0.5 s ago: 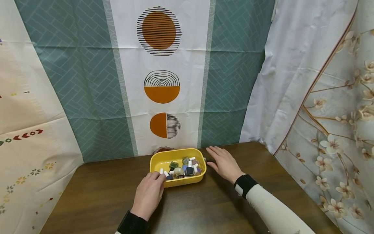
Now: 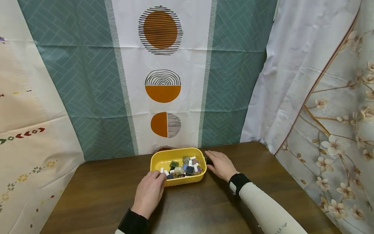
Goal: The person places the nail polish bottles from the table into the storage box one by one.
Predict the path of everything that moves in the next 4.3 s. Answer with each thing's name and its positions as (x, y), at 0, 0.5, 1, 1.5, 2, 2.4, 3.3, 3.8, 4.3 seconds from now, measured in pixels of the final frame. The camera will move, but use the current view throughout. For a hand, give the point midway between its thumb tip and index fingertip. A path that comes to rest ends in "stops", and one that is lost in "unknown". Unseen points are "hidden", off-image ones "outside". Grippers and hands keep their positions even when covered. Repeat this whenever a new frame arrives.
dark glass nail polish bottle: (209, 161) (209, 161) (207, 162) (208, 163) (213, 166) (216, 163) (203, 162) (194, 163) (192, 162)
right hand: (204, 159) (203, 160) (202, 161) (204, 164) (210, 169) (212, 165) (198, 164) (189, 164) (187, 164)

